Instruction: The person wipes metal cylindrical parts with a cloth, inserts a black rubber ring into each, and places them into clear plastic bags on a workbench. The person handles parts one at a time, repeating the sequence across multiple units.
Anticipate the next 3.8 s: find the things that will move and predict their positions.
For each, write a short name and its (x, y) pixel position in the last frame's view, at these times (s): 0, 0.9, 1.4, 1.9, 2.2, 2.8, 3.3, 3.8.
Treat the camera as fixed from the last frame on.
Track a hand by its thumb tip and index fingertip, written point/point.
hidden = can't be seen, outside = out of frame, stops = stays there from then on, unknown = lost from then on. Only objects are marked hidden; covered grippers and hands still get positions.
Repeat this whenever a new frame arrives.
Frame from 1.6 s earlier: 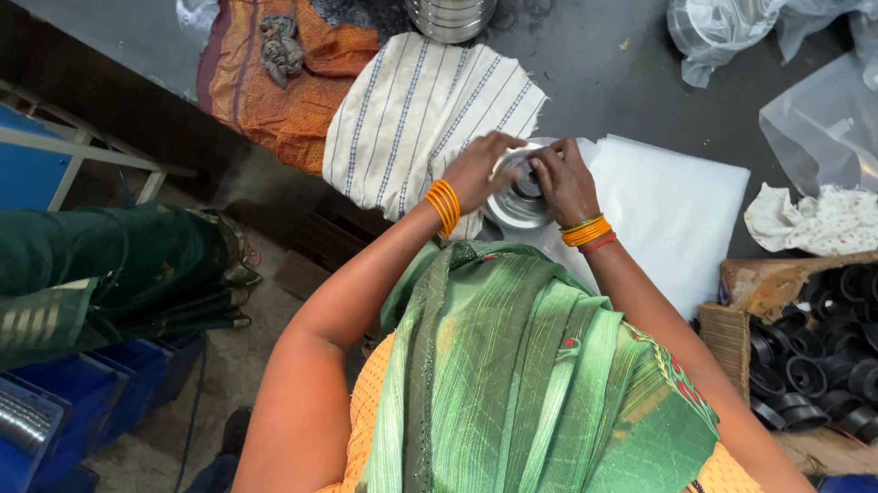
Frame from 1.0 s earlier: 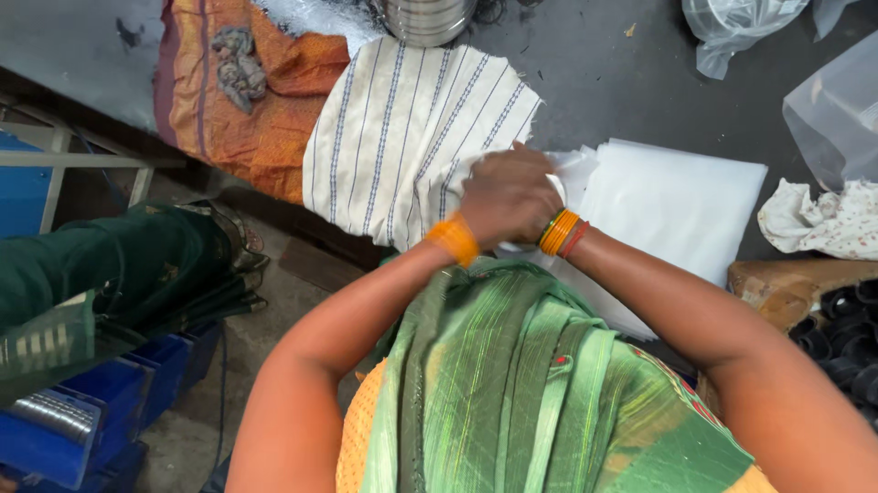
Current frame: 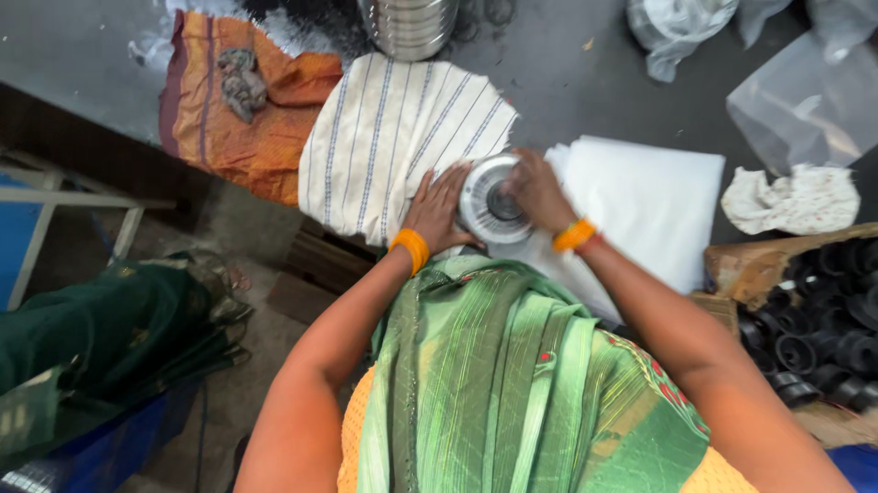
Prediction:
steel pulley in clear bag: (497, 200) (506, 217) outside (696, 3) stops
shiny steel pulley: hidden hidden outside outside outside outside outside (535, 178)
clear plastic bag: hidden hidden hidden (636, 209) (635, 221) (458, 115) (364, 142) (468, 136)
left hand: (482, 250)/(463, 166) (472, 231)/(471, 179) (479, 216)/(473, 174) (479, 213)/(473, 179) (484, 208)/(482, 191) (408, 113)/(404, 108) (361, 144)/(358, 131) (531, 132)/(542, 114)
right hand: (505, 183)/(511, 159) (513, 236)/(530, 206) (649, 18)/outside (601, 210)/(619, 204) (612, 224)/(617, 227) (509, 95)/(518, 81) outside (555, 188)/(560, 162)

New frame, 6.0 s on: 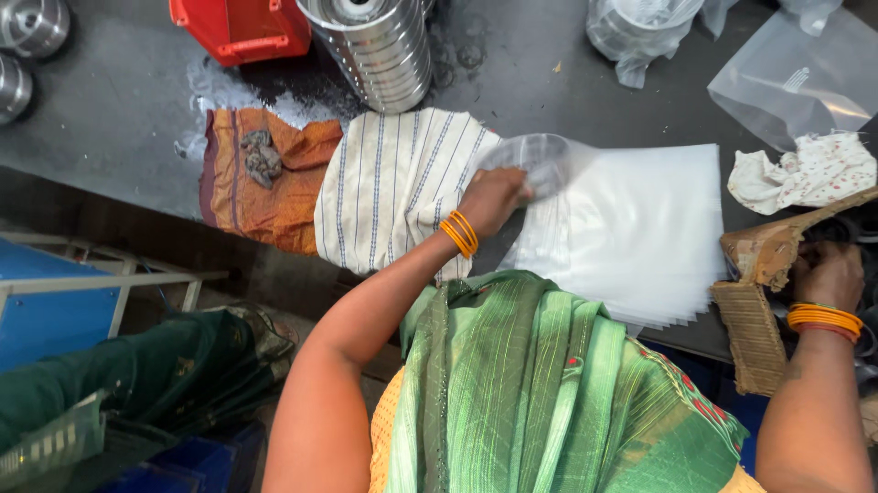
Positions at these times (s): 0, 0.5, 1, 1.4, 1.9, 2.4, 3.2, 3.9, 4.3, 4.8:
shiny steel pulley: (527, 168) (511, 197) (515, 193) (511, 194) (508, 193) (511, 181) (510, 201) (599, 89) outside outside
clear plastic bag: (535, 175) (521, 196) (526, 194) (524, 191) (537, 183) (529, 154) (515, 214) (597, 96) outside outside
clear plastic bag: hidden hidden hidden hidden hidden hidden hidden hidden (618, 223) (636, 218)
black rubber ring: hidden hidden (853, 217) (509, 196) hidden hidden (514, 200) (592, 104) hidden hidden
left hand: (519, 198)/(517, 193) (466, 184)/(458, 171) (523, 224)/(515, 165) (518, 225)/(511, 167) (510, 216)/(500, 178) (553, 201)/(543, 182) (514, 253)/(463, 180) (443, 264)/(450, 259) (420, 336)/(424, 334) (377, 338)/(387, 340)

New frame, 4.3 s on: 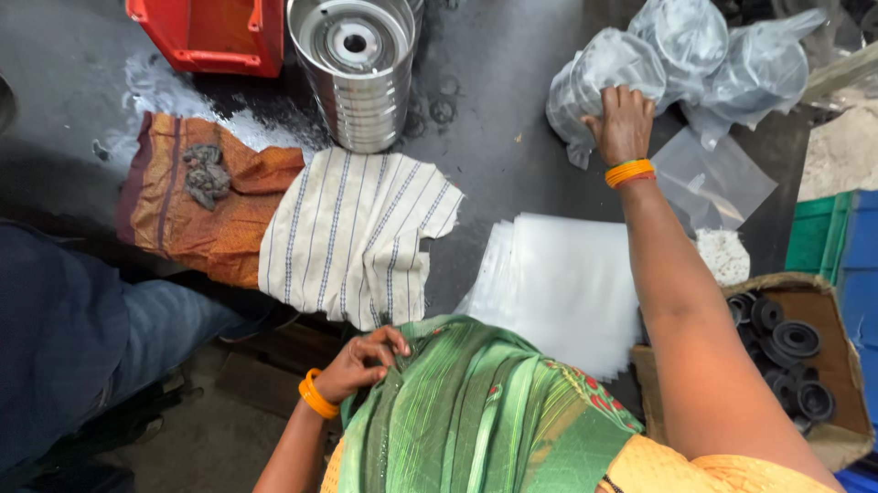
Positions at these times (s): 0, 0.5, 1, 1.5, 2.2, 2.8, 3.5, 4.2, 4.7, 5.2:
shiny steel pulley: (617, 75) (599, 101) stops
shiny steel pulley: (354, 38) (354, 38) (354, 38) (354, 38) (469, 85) (501, 232) (470, 257) (493, 251) (502, 236) (461, 258)
clear plastic bag: (615, 75) (598, 104) stops
clear plastic bag: (579, 285) (593, 283) (519, 251) (426, 222) (415, 220) (459, 246) (487, 257) (502, 257) (517, 242) (466, 251)
black rubber ring: hidden hidden hidden hidden hidden hidden hidden hidden (770, 311) (675, 245)
left hand: (388, 377)/(389, 375) (336, 376)/(345, 379) (522, 272)/(501, 260) (388, 224)/(371, 231) (414, 208)/(415, 192) (503, 241)/(521, 205) (452, 188)/(462, 201) (452, 304)/(486, 287) (491, 267)/(490, 261) (413, 253)/(413, 240)
right hand: (586, 124)/(605, 96) (562, 304)/(570, 301) (522, 280)/(532, 277) (483, 217)/(487, 219) (487, 120)/(501, 68) (529, 252)/(521, 240) (528, 250)/(527, 246) (497, 274)/(487, 261) (754, 314)/(779, 309) (684, 240)/(677, 234)

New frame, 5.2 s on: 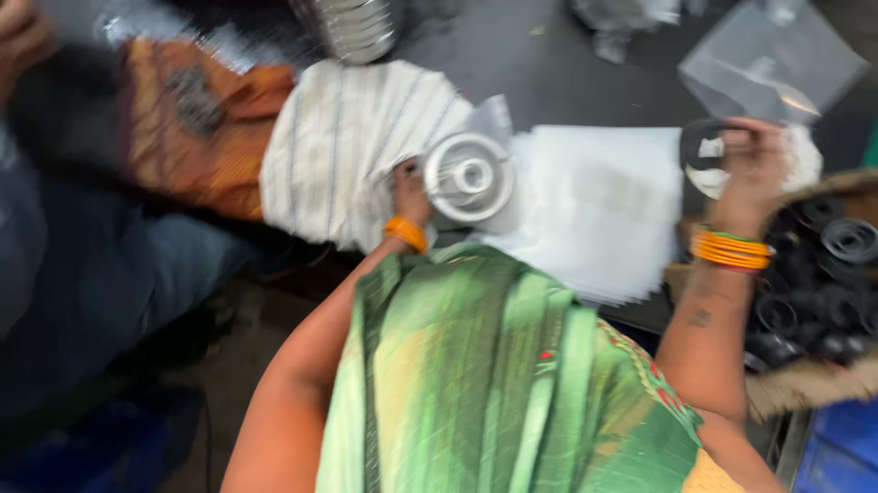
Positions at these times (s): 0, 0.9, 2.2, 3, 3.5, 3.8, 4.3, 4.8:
shiny steel pulley: (469, 177) (439, 154) (424, 200) (648, 36) (626, 47) stops
clear plastic bag: (473, 167) (448, 120) (422, 204) (647, 36) (624, 51) stops
clear plastic bag: hidden hidden hidden (559, 197) (559, 197) (569, 211) (531, 193) (449, 148)
black rubber ring: (713, 147) hidden (449, 223) hidden hidden hidden hidden hidden
left hand: (417, 172)/(418, 159) (443, 169)/(437, 144) (413, 222)/(412, 172) (421, 211)/(414, 170) (421, 208)/(416, 175) (414, 193)/(418, 181) (511, 183)/(502, 160) (432, 148)/(416, 129)
right hand: (724, 140)/(717, 133) (421, 172)/(425, 150) (455, 200)/(477, 167) (634, 78)/(645, 47) (542, 223)/(558, 214) (564, 219)/(568, 219) (571, 187)/(574, 189) (482, 166)/(486, 162)

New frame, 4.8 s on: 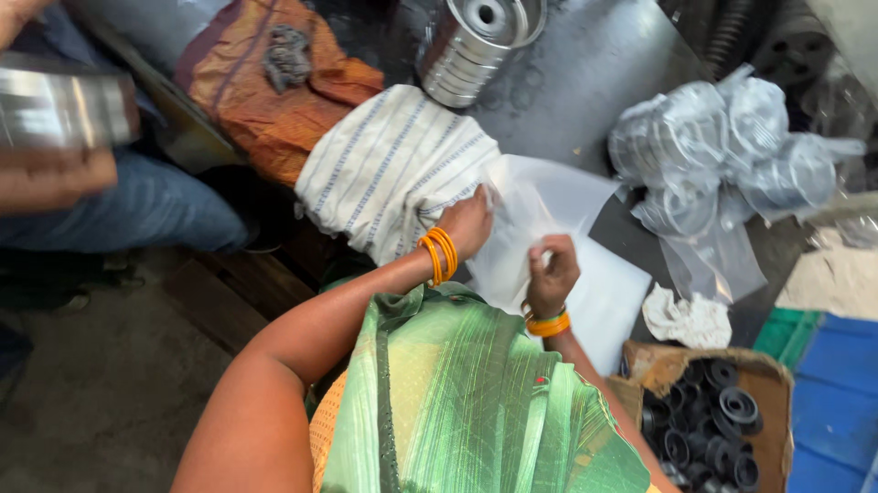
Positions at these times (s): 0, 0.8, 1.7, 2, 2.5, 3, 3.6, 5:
shiny steel pulley: (492, 14) (589, 82) (560, 210) (531, 198) (491, 231) (487, 238) (475, 232) (481, 231)
clear plastic bag: (538, 219) (449, 150) (545, 186) (539, 180) (488, 226) (487, 232) (483, 232) (500, 224)
left hand: (489, 209)/(480, 187) (445, 165)/(459, 143) (543, 224)/(588, 209) (557, 236)/(570, 219) (481, 263)/(478, 256) (451, 273)/(459, 274) (438, 209)/(442, 208) (457, 234)/(461, 210)
right hand: (541, 244)/(543, 243) (591, 110)/(620, 71) (572, 248)/(564, 226) (527, 248)/(529, 243) (497, 251)/(497, 237) (678, 326)/(700, 321) (650, 404)/(670, 408) (450, 216)/(455, 186)

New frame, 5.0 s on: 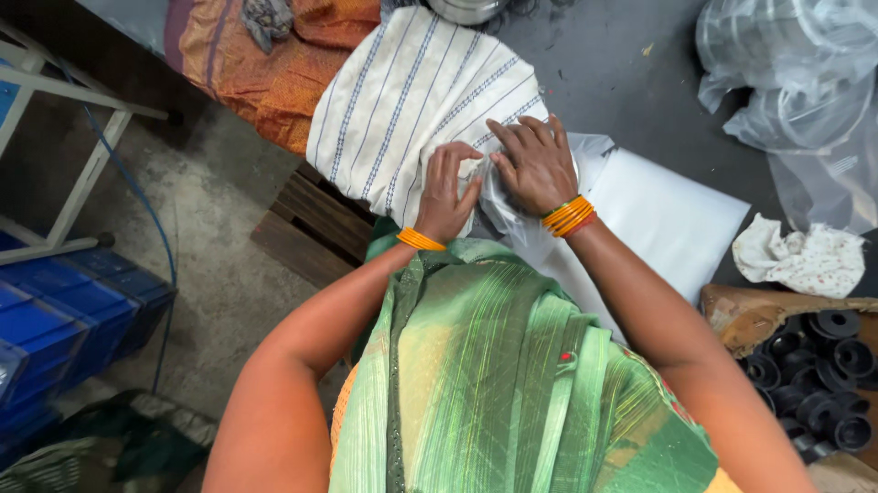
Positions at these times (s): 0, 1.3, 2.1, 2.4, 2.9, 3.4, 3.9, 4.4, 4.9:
shiny steel pulley: (524, 189) (525, 207) (825, 95) (840, 88) stops
shiny steel pulley: outside outside outside outside outside outside outside (596, 193) (581, 191)
clear plastic bag: (546, 185) (527, 215) (821, 94) (836, 93) stops
clear plastic bag: hidden hidden (633, 232) (633, 232) (647, 200) (570, 141) (367, 76) (415, 101) (512, 113)
left hand: (501, 180)/(501, 150) (466, 204)/(498, 164) (478, 202)/(480, 160) (484, 201)/(484, 164) (509, 164)/(507, 153) (556, 186)/(521, 163) (309, 112)/(288, 83) (477, 88)/(471, 31) (554, 114)/(570, 66)
right hand: (490, 160)/(491, 121) (533, 204)/(558, 170) (746, 122)/(789, 107) (696, 176)/(715, 168) (623, 212)/(630, 217) (587, 152)/(589, 153) (488, 8)/outside (669, 172)/(684, 122) (602, 181)/(610, 154)

